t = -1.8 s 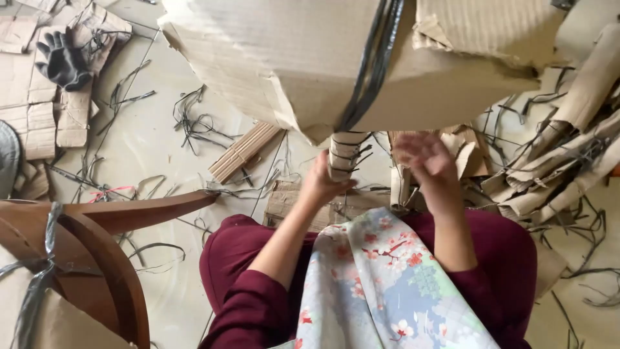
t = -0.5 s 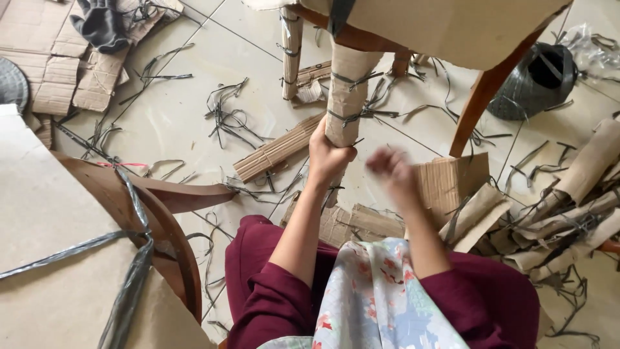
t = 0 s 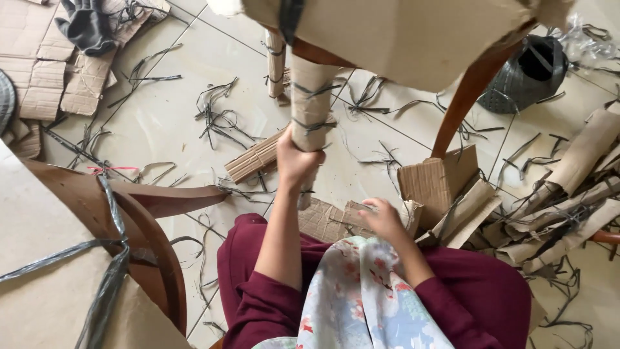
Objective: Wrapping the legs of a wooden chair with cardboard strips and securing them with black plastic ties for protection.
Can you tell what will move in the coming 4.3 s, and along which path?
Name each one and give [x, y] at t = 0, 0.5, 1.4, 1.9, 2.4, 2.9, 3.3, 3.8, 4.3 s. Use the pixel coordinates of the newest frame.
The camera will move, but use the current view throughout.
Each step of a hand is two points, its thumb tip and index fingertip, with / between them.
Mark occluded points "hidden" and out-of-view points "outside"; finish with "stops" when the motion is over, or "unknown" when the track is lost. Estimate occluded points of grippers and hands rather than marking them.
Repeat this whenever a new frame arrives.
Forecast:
wooden chair with cardboard-covered seat: [387, 48] [379, 55] [403, 54] [380, 56] [390, 73] [407, 74] [391, 83] [359, 83] [343, 80]
left hand: [324, 156]/[317, 135] [315, 150]/[302, 135] [306, 162]/[278, 137] [296, 157]/[269, 137] [295, 143]/[262, 120] [352, 161]/[282, 142] [449, 186]/[422, 150] [447, 141]/[431, 171] [402, 125]/[403, 140]
right hand: [361, 214]/[365, 203] [390, 218]/[408, 195] [532, 111]/[475, 83] [452, 123]/[440, 104] [438, 145]/[429, 132] [454, 163]/[449, 146] [417, 161]/[445, 153] [402, 172]/[424, 155] [386, 197]/[400, 174]

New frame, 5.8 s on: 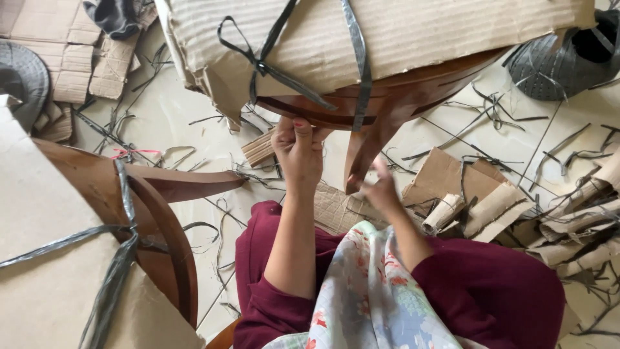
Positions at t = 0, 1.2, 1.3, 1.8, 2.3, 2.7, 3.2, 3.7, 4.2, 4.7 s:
wooden chair with cardboard-covered seat: [358, 63] [376, 64] [380, 62] [409, 58] [391, 57] [384, 65] [357, 73] stops
left hand: [294, 124]/[302, 106] [304, 140]/[302, 155] [304, 137]/[304, 153] [319, 116]/[330, 123] [289, 106]/[299, 90] [290, 114]/[301, 101] [345, 155]/[342, 149] [388, 303]/[392, 267] [407, 290]/[393, 283] [519, 305]/[526, 303]
right hand: [344, 181]/[361, 159] [574, 59]/[487, 48] [576, 70]/[495, 58] [611, 75]/[515, 59] [471, 157]/[456, 160] [422, 208]/[420, 206] [407, 238]/[408, 226] [431, 231]/[428, 226] [489, 243]/[481, 229] [512, 251]/[513, 241]

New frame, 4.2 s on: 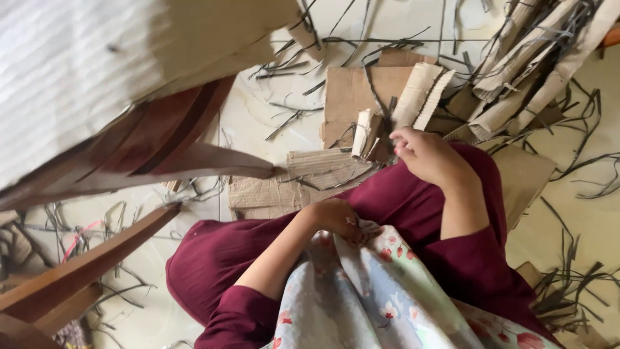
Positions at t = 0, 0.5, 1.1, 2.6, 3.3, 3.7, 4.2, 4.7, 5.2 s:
torn cardboard strip: hidden hidden hidden [280, 237] [156, 217] [188, 207] [202, 194] [172, 208] [179, 202]
left hand: [359, 237]/[353, 232] [443, 210]/[450, 203] [421, 189]/[431, 184] [278, 223]/[278, 217] [179, 226]/[159, 216] [169, 249]/[166, 233] [188, 231]/[181, 216] [182, 230]/[172, 214] [211, 225]/[212, 225]
right hand: [401, 152]/[393, 137] [430, 143]/[429, 130] [391, 133]/[409, 108] [319, 270]/[313, 255] [217, 230]/[229, 178] [236, 214]/[231, 193] [220, 204]/[227, 176] [208, 212]/[215, 187] [309, 209]/[307, 189]

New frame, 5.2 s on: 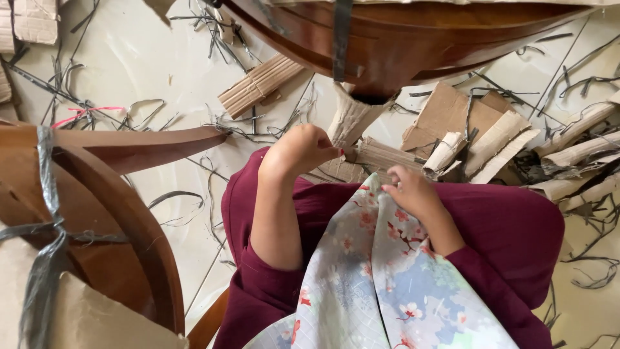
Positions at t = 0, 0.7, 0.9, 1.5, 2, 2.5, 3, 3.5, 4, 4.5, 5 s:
torn cardboard strip: [351, 118] [376, 133] [376, 133] [376, 133] [376, 133] [376, 133] [376, 133] [376, 133] [376, 133] [376, 133] [351, 118]
black plastic tie: [469, 116] [469, 116] [469, 116] [469, 116] [469, 116] [469, 116] [469, 116] [475, 140] [426, 162] [470, 112] [397, 116]
left hand: [336, 155]/[327, 156] [384, 201]/[382, 185] [383, 195]/[382, 179] [387, 194]/[384, 178] [401, 172]/[390, 136] [404, 189]/[410, 165] [413, 205]/[425, 192] [442, 183]/[450, 161] [454, 150]/[463, 154] [400, 182]/[410, 165] [369, 130]/[342, 86]
right hand: [385, 190]/[390, 173] [400, 145]/[412, 127] [393, 146]/[403, 147] [390, 144]/[406, 117] [399, 143]/[418, 115] [416, 188]/[421, 171] [433, 153]/[447, 141] [500, 144]/[472, 137] [430, 193]/[427, 181] [476, 135]/[477, 147] [398, 132]/[406, 134]

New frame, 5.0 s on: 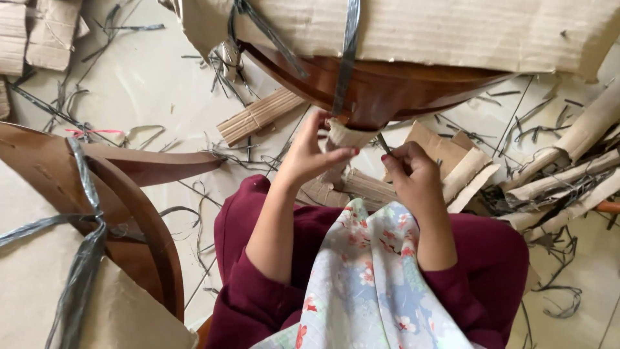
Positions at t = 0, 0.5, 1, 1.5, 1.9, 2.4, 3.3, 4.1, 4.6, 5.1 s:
torn cardboard strip: [344, 143] [346, 141] [344, 147] [339, 149] [340, 149] [336, 152] [353, 132] stops
black plastic tie: [384, 144] [382, 132] [351, 143] [321, 155] [294, 164] [305, 174] [385, 143] [383, 145] [369, 147] [364, 148]
left hand: [359, 155]/[336, 115] [364, 152]/[349, 107] [337, 124]/[348, 116] [340, 125]/[339, 103] [334, 126]/[330, 118] [331, 141]/[330, 143] [364, 171]/[368, 147] [363, 153]/[371, 147] [358, 146]/[366, 151] [357, 148]/[357, 157]
right hand: [384, 158]/[391, 161] [384, 133]/[379, 127] [362, 139]/[381, 118] [358, 131]/[370, 132] [358, 128]/[397, 134] [349, 129]/[376, 154] [385, 152]/[387, 149] [420, 144]/[427, 125] [375, 144]/[374, 144] [361, 142]/[360, 146]

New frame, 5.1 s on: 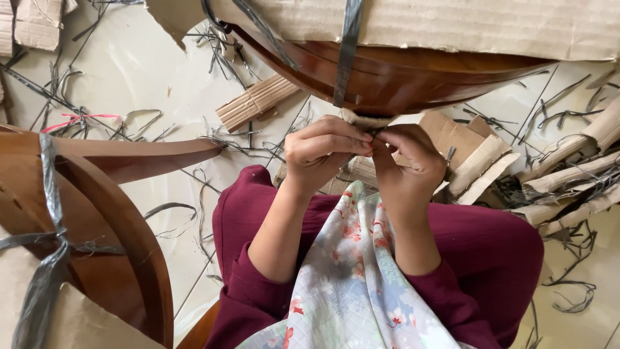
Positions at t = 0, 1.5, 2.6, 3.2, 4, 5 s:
black plastic tie: [374, 139] [369, 138] [371, 132] [362, 133] [383, 149] [389, 161]
left hand: [368, 140]/[367, 150] [372, 141]/[371, 157] [353, 148]/[342, 147] [357, 133]/[352, 130] [365, 134]/[381, 141] [371, 139]/[386, 138]
right hand: [371, 132]/[370, 137] [370, 144]/[396, 127] [406, 111]/[412, 119] [406, 116]/[402, 120] [398, 113]/[400, 119] [378, 155]/[390, 157]

